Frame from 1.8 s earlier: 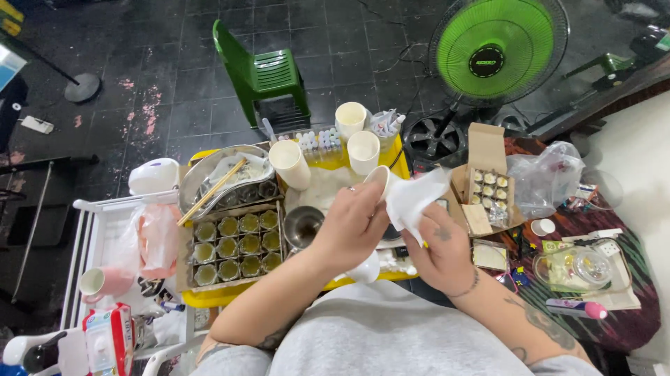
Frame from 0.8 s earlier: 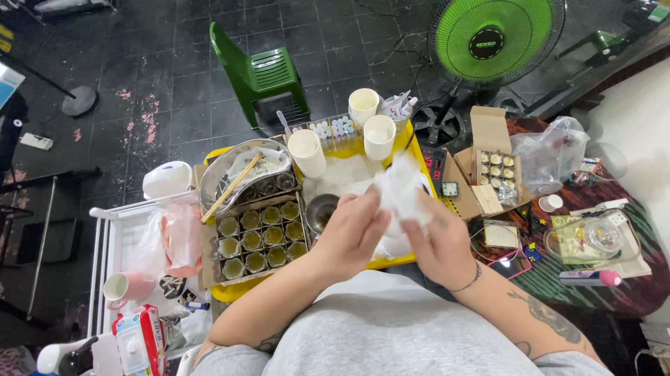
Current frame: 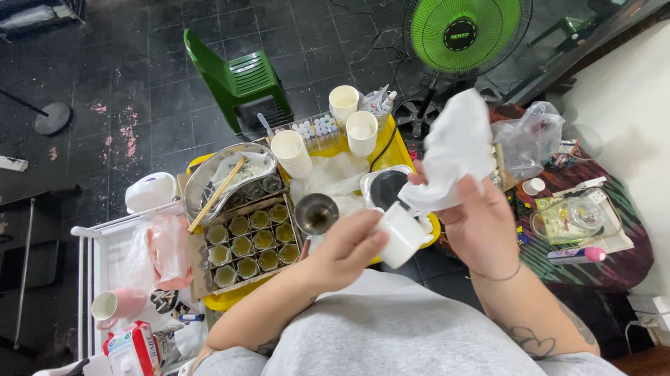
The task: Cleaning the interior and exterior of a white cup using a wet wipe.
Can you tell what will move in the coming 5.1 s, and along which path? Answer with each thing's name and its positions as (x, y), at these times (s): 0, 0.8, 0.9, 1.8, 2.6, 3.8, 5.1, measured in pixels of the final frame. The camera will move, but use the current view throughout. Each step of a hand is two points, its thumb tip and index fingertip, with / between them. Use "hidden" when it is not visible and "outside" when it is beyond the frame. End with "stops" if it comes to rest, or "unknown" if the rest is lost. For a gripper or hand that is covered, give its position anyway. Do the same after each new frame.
white paper cup: (399, 235) (396, 219) (384, 221) (382, 237) (389, 227) (362, 232) (372, 215)
white wet wipe: (456, 149) (382, 176) (383, 198) (395, 219) (398, 191) hidden (387, 247)
left hand: (381, 234)/(382, 230) (390, 244)/(385, 232) (383, 232)/(383, 223) (401, 258)/(399, 227) (399, 249)/(380, 192) (359, 210)/(377, 207) (347, 196)/(367, 196)
right hand: (463, 183)/(436, 167) (413, 203)/(391, 197) (409, 216)/(392, 199) (409, 232)/(396, 210) (419, 206)/(404, 188) (387, 248)/(368, 245) (373, 249)/(374, 240)

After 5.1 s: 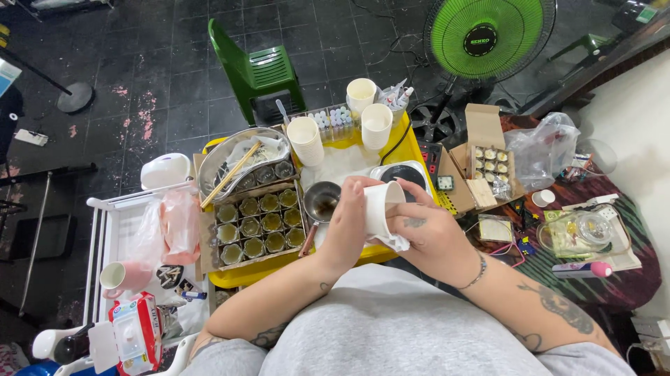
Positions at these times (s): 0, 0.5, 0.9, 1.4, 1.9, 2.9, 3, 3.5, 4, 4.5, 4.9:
white paper cup: (381, 209) (378, 225) (374, 211) (376, 202) (381, 198) (366, 216) (368, 211) (374, 220) (348, 165) (301, 126) (302, 132)
white wet wipe: (395, 241) (391, 259) (386, 247) (389, 227) (397, 225) hidden hidden hidden (430, 215) (472, 209) (478, 210)
left hand: (357, 188)/(378, 190) (369, 193)/(387, 193) (357, 187)/(370, 189) (362, 193)/(372, 181) (368, 201)/(374, 181) (357, 194)/(370, 197) (362, 198)/(372, 193) (369, 198)/(373, 200) (338, 173)/(331, 153) (315, 139)/(290, 116) (377, 134)/(380, 118)
right hand: (381, 242)/(382, 233) (388, 243)/(373, 239) (381, 238)/(377, 225) (378, 230)/(373, 219) (382, 231)/(384, 219) (387, 224)/(374, 219) (388, 225)/(375, 219) (386, 241)/(374, 236) (435, 230)/(432, 220) (481, 222)/(478, 208) (488, 223)/(482, 211)

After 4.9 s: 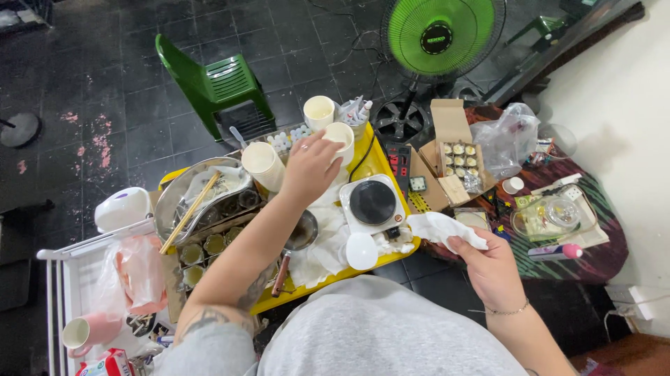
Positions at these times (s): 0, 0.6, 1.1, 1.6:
white wet wipe: (444, 229) (449, 238) (435, 213) (381, 205)
white paper cup: (339, 139) (334, 136) (350, 169) (364, 229)
left hand: (337, 160)/(338, 143) (341, 151)/(333, 151) (350, 177)/(343, 154) (375, 249)/(361, 203)
right hand: (454, 242)/(448, 230) (459, 247)/(452, 234) (443, 228)/(440, 214) (396, 230)/(390, 206)

